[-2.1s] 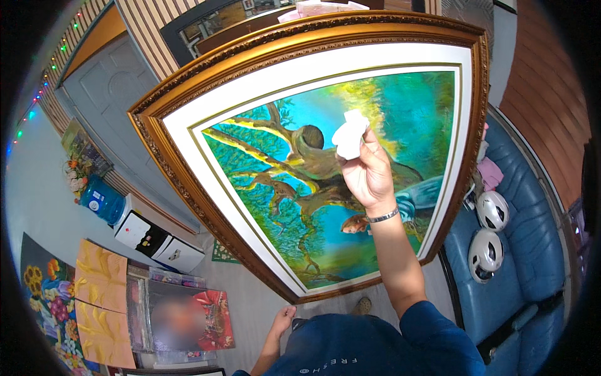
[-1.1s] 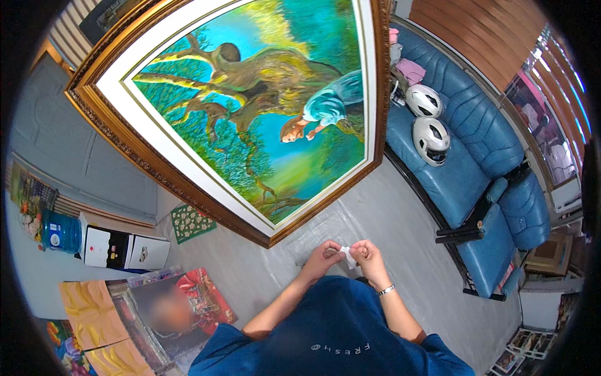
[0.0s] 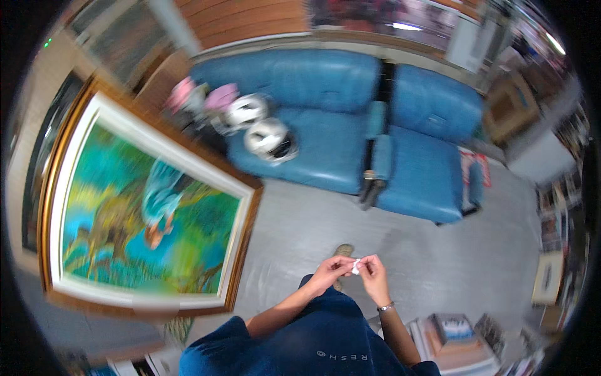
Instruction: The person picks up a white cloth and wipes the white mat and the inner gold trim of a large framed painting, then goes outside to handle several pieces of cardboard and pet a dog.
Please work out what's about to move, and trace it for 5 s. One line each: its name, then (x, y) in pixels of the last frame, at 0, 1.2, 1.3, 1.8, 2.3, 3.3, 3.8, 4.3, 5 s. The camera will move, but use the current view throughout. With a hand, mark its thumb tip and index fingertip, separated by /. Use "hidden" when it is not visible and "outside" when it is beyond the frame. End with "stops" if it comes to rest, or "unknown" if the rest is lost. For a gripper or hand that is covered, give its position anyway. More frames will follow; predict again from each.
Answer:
white wiping cloth: (356, 267) (574, 235) hidden hidden hidden hidden hidden hidden outside
left hand: (351, 263)/(356, 263) (513, 224)/(512, 228) (523, 225)/(521, 228) (527, 165)/(523, 166) (520, 120)/(517, 121) (470, 73)/(469, 75) (451, 51)/(452, 52) (439, 20)/(439, 22) outside

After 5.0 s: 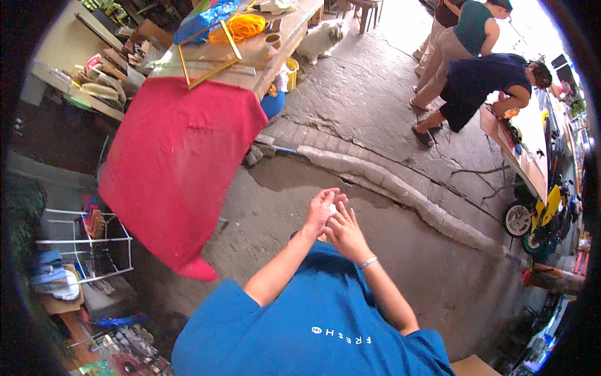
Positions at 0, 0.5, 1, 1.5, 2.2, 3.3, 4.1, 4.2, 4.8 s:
white wiping cloth: (332, 210) (324, 113) (302, 53) hidden hidden hidden hidden hidden hidden
black frame moulding sample: hidden (262, 27) (262, 27) (262, 27) (265, 14) hidden hidden hidden (321, 280)
brown wooden frame moulding sample: hidden (271, 26) (271, 26) (271, 26) (277, 11) (300, 39) (334, 126) (319, 124) (310, 276)
left hand: (328, 191)/(334, 190) (318, 95)/(330, 103) (298, 46)/(303, 47) (272, 32)/(263, 34) (259, 20)/(257, 26) (294, 41)/(290, 45) (330, 134)/(323, 136) (314, 137)/(309, 140) (316, 282)/(313, 278)
right hand: (326, 230)/(326, 219) (346, 105)/(344, 100) (334, 19)/(333, 19) (291, 22)/(285, 19) (281, 11)/(277, 13) (277, 35)/(262, 36) (256, 70)/(245, 71) (276, 94)/(262, 102) (314, 268)/(305, 286)

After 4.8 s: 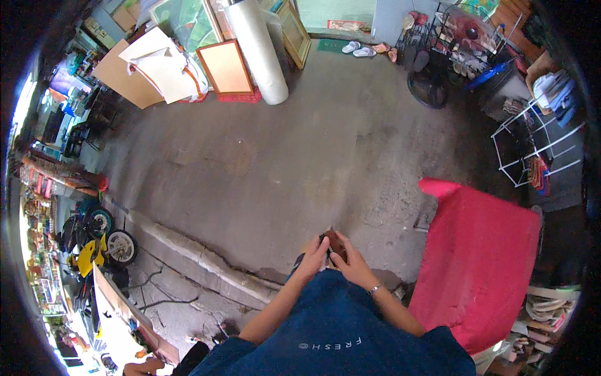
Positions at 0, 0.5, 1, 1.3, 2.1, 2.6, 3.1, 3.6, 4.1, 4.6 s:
black frame moulding sample: (324, 244) (301, 119) (331, 45) (319, 16) outside outside outside outside outside outside
brown wooden frame moulding sample: (335, 244) (311, 118) (359, 63) (368, 19) outside outside outside outside outside outside
left hand: (328, 239)/(331, 236) (307, 120)/(307, 121) (331, 44)/(329, 47) (320, 16)/(317, 19) outside outside outside outside outside outside
right hand: (333, 256)/(339, 232) (308, 125)/(313, 118) (351, 64)/(355, 65) (363, 19)/(366, 21) (367, 28)/(369, 31) outside outside outside outside outside

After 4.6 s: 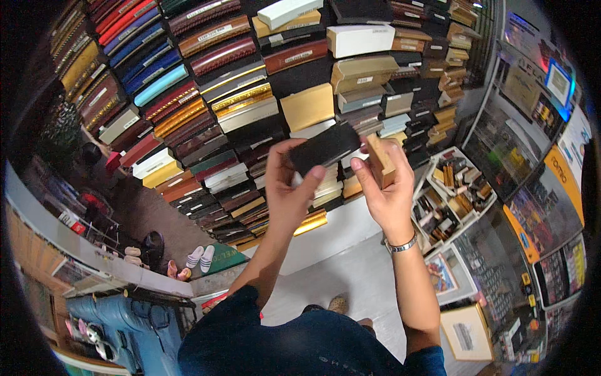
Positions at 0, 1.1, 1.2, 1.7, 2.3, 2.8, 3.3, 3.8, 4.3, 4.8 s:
white wiping cloth: (297, 179) (354, 234) (351, 239) (344, 236) hidden hidden hidden hidden hidden hidden
black frame moulding sample: (325, 149) (335, 214) (329, 219) (334, 200) (326, 241) (294, 266) (292, 224) (316, 222) (321, 72) (311, 74)
brown wooden frame moulding sample: (379, 161) (470, 172) (466, 173) hidden hidden hidden hidden hidden hidden hidden
white frame moulding sample: (289, 11) (289, 11) (289, 11) (289, 11) (286, 8) (273, 5) (287, 8) stops
left hand: (319, 164)/(302, 144) (335, 197)/(342, 195) (334, 202)/(334, 196) (337, 196)/(333, 189) (309, 239)/(313, 232) (275, 262)/(282, 258) (287, 238)/(275, 224) (319, 242)/(297, 232) (275, 271)/(280, 272) (269, 285)/(274, 286)
right hand: (357, 162)/(370, 144) (470, 174)/(475, 165) (467, 175)/(472, 167) (463, 152)/(466, 141) (303, 15)/outside (281, 3)/outside (351, 100)/(353, 89) (320, 252)/(331, 204) (297, 98)/(347, 71) (288, 94)/(329, 68)

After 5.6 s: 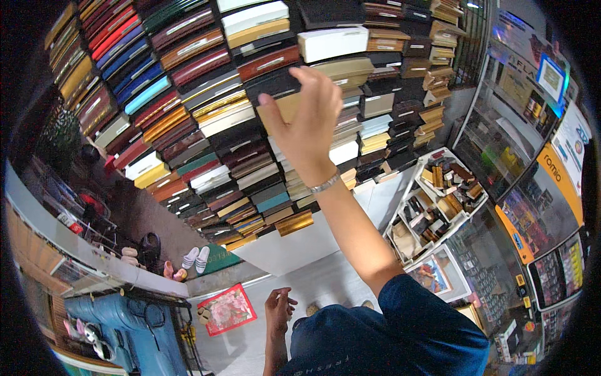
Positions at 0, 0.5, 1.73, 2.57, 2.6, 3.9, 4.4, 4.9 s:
left hand: (285, 290)/(290, 291) (261, 285)/(284, 285) (274, 302)/(284, 303) (162, 297)/(169, 296) (164, 297)/(171, 297) (167, 187)/(168, 191) (166, 191)/(166, 195) (168, 150)/(169, 153)
right hand: (267, 99)/(296, 73) (278, 293)/(270, 283) (293, 296)/(289, 292) (205, 272)/(207, 272) (205, 269)/(208, 270) (218, 207)/(222, 211) (202, 145)/(203, 150) (205, 144)/(207, 144)

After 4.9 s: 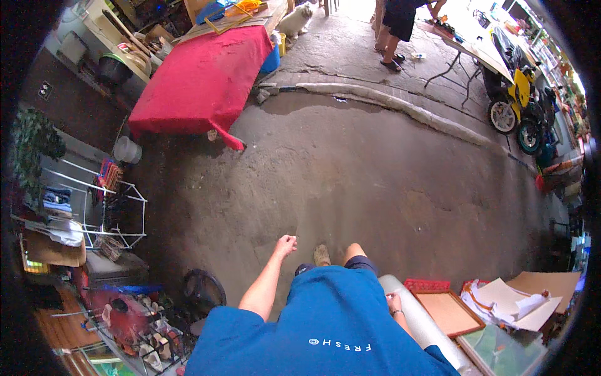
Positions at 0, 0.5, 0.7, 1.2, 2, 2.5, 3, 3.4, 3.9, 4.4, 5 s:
white wiping cloth: hidden hidden (386, 127) (348, 70) hidden hidden hidden hidden hidden hidden hidden
brown packing tape roll: hidden hidden (263, 6) (263, 6) (263, 6) (263, 6) outside outside outside outside outside
left hand: (295, 236)/(295, 240) (283, 193)/(283, 199) (282, 167)/(283, 173) (267, 74)/(266, 76) (245, 37)/(243, 39) (248, 39)/(246, 41) (249, 15)/(247, 19) outside outside outside outside
right hand: (384, 297)/(386, 296) (396, 198)/(397, 202) (385, 125)/(386, 125) (348, 68)/(349, 69) (293, 34)/(295, 34) (276, 0)/outside outside outside outside outside outside

